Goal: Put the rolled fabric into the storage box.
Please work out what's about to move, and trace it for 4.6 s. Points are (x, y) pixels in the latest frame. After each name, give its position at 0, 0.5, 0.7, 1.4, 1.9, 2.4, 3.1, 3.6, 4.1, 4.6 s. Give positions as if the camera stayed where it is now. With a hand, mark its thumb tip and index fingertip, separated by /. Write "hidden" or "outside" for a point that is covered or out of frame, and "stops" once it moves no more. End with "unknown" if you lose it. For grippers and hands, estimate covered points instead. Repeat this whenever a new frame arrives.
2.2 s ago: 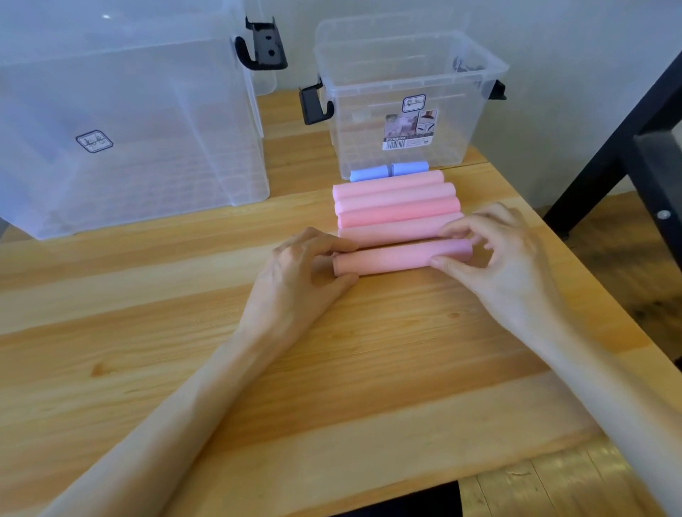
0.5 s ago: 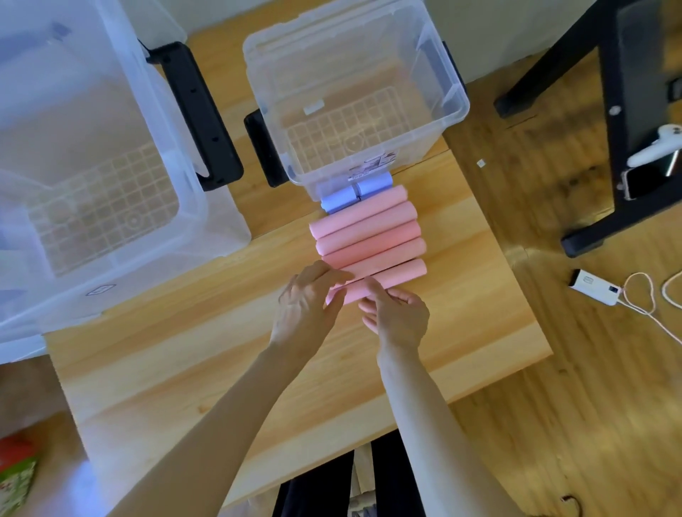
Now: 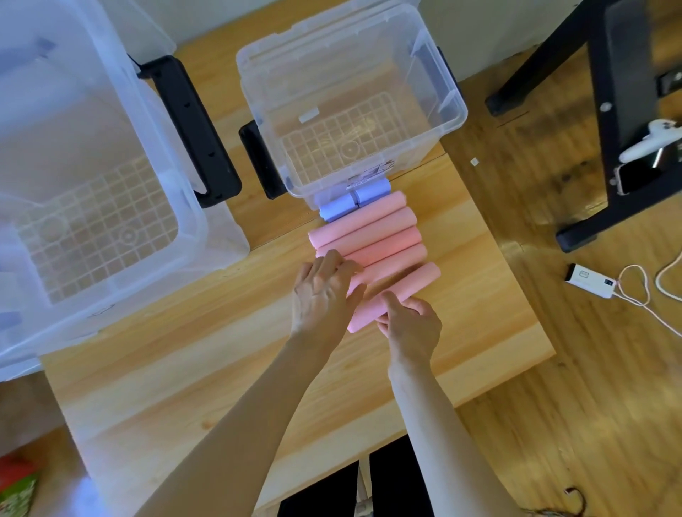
light pink fabric roll: (394, 297) (403, 298) (402, 297) (415, 305) (387, 259) (121, 235) (161, 204) (195, 219) (197, 222) (206, 222)
light pink fabric roll: (382, 269) (383, 271) (384, 272) (390, 297) (351, 285) (61, 288) (116, 215) (169, 227) (180, 230) (195, 233)
left hand: (358, 291)/(355, 275) (357, 295)/(354, 280) (357, 295)/(355, 278) (382, 327)/(383, 296) (354, 291)/(345, 284) (34, 293)/(47, 248) (100, 212)/(111, 210) (157, 229)/(155, 223) (170, 231)/(167, 225) (188, 240)/(178, 232)
right hand: (384, 295)/(393, 297) (391, 300)/(395, 296) (390, 298)/(396, 291) (406, 305)/(403, 295) (376, 264)/(359, 260) (103, 243)/(91, 236) (141, 212)/(160, 203) (181, 212)/(187, 204) (183, 207)/(190, 199) (190, 207)/(199, 205)

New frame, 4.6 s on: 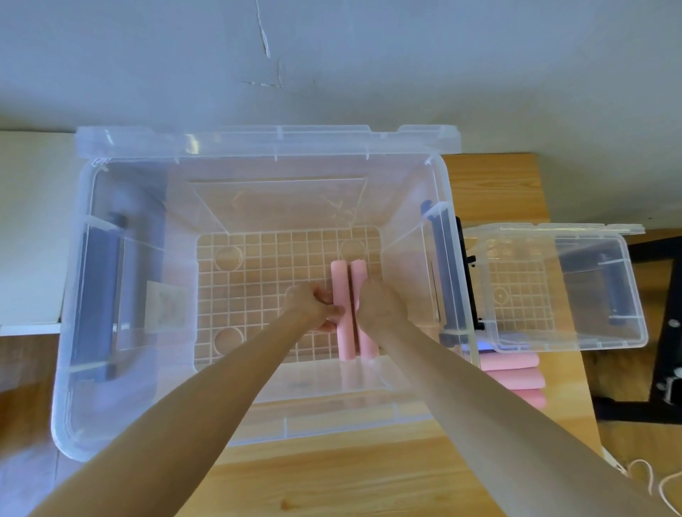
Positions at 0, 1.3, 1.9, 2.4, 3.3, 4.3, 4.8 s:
light pink fabric roll: (343, 309) (349, 315) (355, 317) stops
darker pink fabric roll: (522, 400) (522, 400) (522, 400) (522, 400) (510, 413) (529, 432) (522, 433)
light pink fabric roll: (509, 379) (509, 379) (509, 379) (509, 379) (509, 379) (514, 389) (501, 392)
left hand: (340, 316)/(333, 303) (343, 297)/(319, 290) (550, 329)/(554, 301) (520, 445)/(532, 442) (467, 444)/(480, 415) (482, 393)/(495, 381) (469, 401)/(480, 383)
right hand: (364, 294)/(364, 291) (370, 298)/(363, 283) (570, 348)/(566, 362) (560, 430)/(558, 436) (499, 420)/(499, 422) (538, 440)/(526, 423) (533, 440)/(518, 425)

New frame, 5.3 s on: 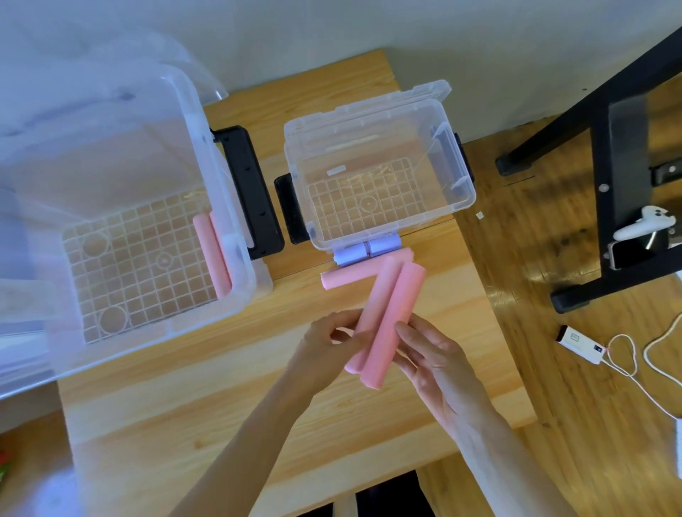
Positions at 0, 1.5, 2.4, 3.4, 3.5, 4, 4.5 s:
darker pink fabric roll: (393, 325) (196, 246) (208, 270) (203, 269) (193, 268) stops
light pink fabric roll: (374, 313) (132, 254) (179, 267) (184, 274) (176, 273) stops
left hand: (368, 331)/(374, 309) (131, 256)/(142, 245) (176, 272)/(176, 262) (176, 275)/(166, 263) (170, 264)/(161, 254) (209, 253)/(230, 244) (347, 299)/(353, 278)
right hand: (398, 326)/(386, 310) (175, 248)/(190, 234) (191, 262)/(200, 251) (189, 253)/(197, 252) (176, 252)/(180, 255) (244, 263)/(237, 264) (402, 302)/(398, 302)

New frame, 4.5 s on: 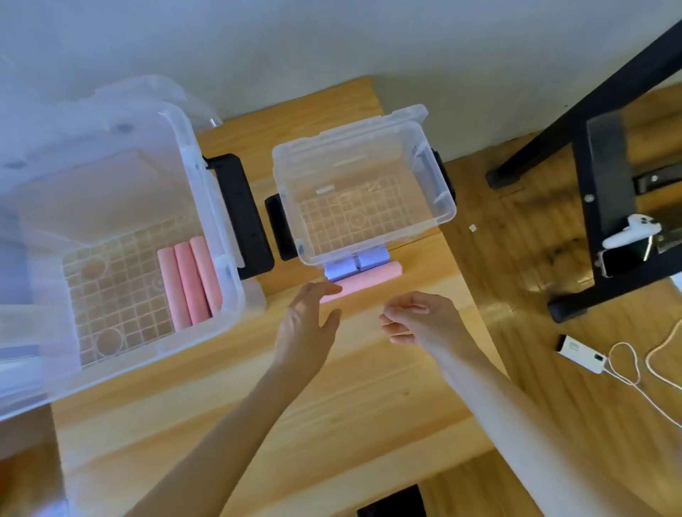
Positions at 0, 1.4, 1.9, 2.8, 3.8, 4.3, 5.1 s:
light pink fabric roll: (361, 281) (292, 312) (48, 268) (178, 301) (182, 308) stops
large clear lid with black handle: (91, 133) (91, 133) (91, 133) (91, 133) (91, 133) (76, 149) outside
left hand: (335, 312)/(341, 291) (277, 368)/(248, 360) (22, 293)/(34, 276) (160, 319)/(159, 307) outside outside outside
right hand: (388, 313)/(385, 313) (268, 334)/(264, 326) (7, 266)/(32, 262) (176, 287)/(174, 297) outside (144, 95)/(172, 97) (133, 114)/(117, 99)

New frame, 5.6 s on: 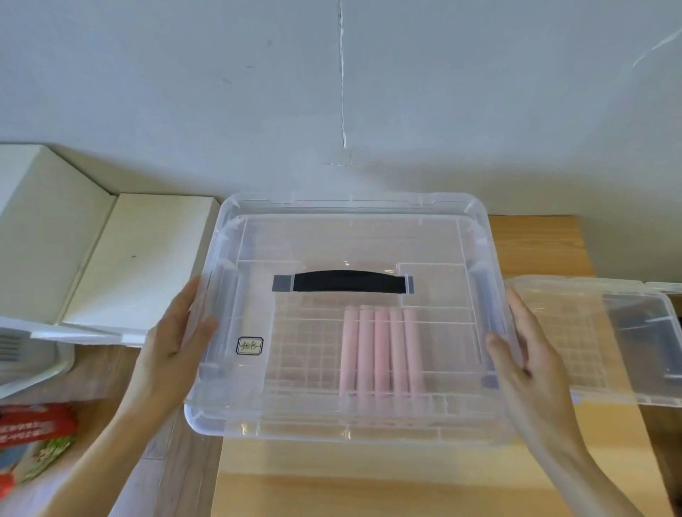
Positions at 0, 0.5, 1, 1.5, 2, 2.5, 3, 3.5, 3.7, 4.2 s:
large clear lid with black handle: (346, 298) (343, 326) stops
left hand: (211, 313)/(200, 272) (209, 354)/(195, 309) (205, 346)/(195, 313) (226, 319)/(219, 321) (221, 311)/(213, 322) (216, 307)/(209, 309) (216, 308)/(207, 300) (216, 308)/(199, 283) (216, 309)/(204, 298) (232, 289)/(213, 251)
right hand: (490, 334)/(506, 285) (489, 365)/(505, 317) (486, 363)/(504, 321) (478, 327)/(495, 302) (477, 325)/(481, 317) (476, 326)/(479, 323) (477, 320)/(480, 306) (481, 318)/(480, 297) (483, 318)/(480, 298) (486, 329)/(484, 310)

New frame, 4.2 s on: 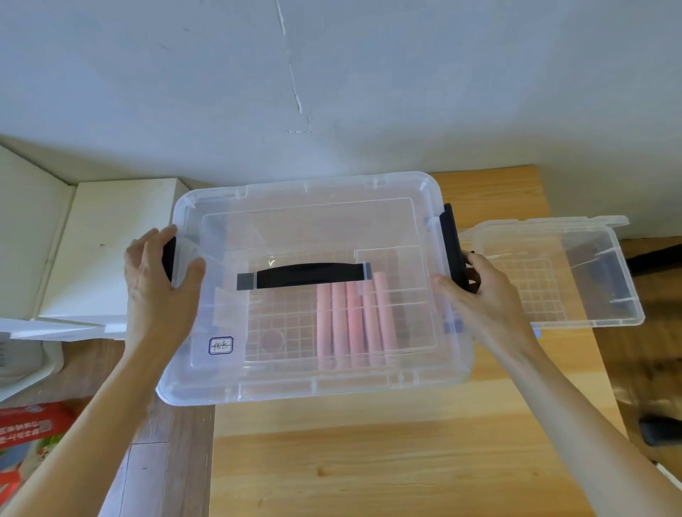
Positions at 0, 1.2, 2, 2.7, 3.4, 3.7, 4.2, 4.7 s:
small blue fabric roll: hidden (552, 346) (496, 334) (497, 349) (600, 284) (554, 264) (525, 268) (514, 271)
small blue fabric roll: (529, 333) (529, 333) (521, 335) (520, 344) (634, 287) (574, 264) (533, 270) (525, 270)
left hand: (197, 260)/(174, 226) (547, 382)/(557, 361) (483, 355)/(495, 331) (490, 359)/(496, 344) (612, 293)/(616, 275) (561, 266)/(569, 258) (524, 276)/(537, 280) (522, 270)/(511, 270)
right hand: (442, 273)/(440, 256) (589, 348)/(578, 351) (534, 355)/(531, 334) (529, 357)/(524, 343) (618, 309)/(618, 274) (578, 263)/(565, 273) (534, 280)/(533, 279) (528, 273)/(527, 268)

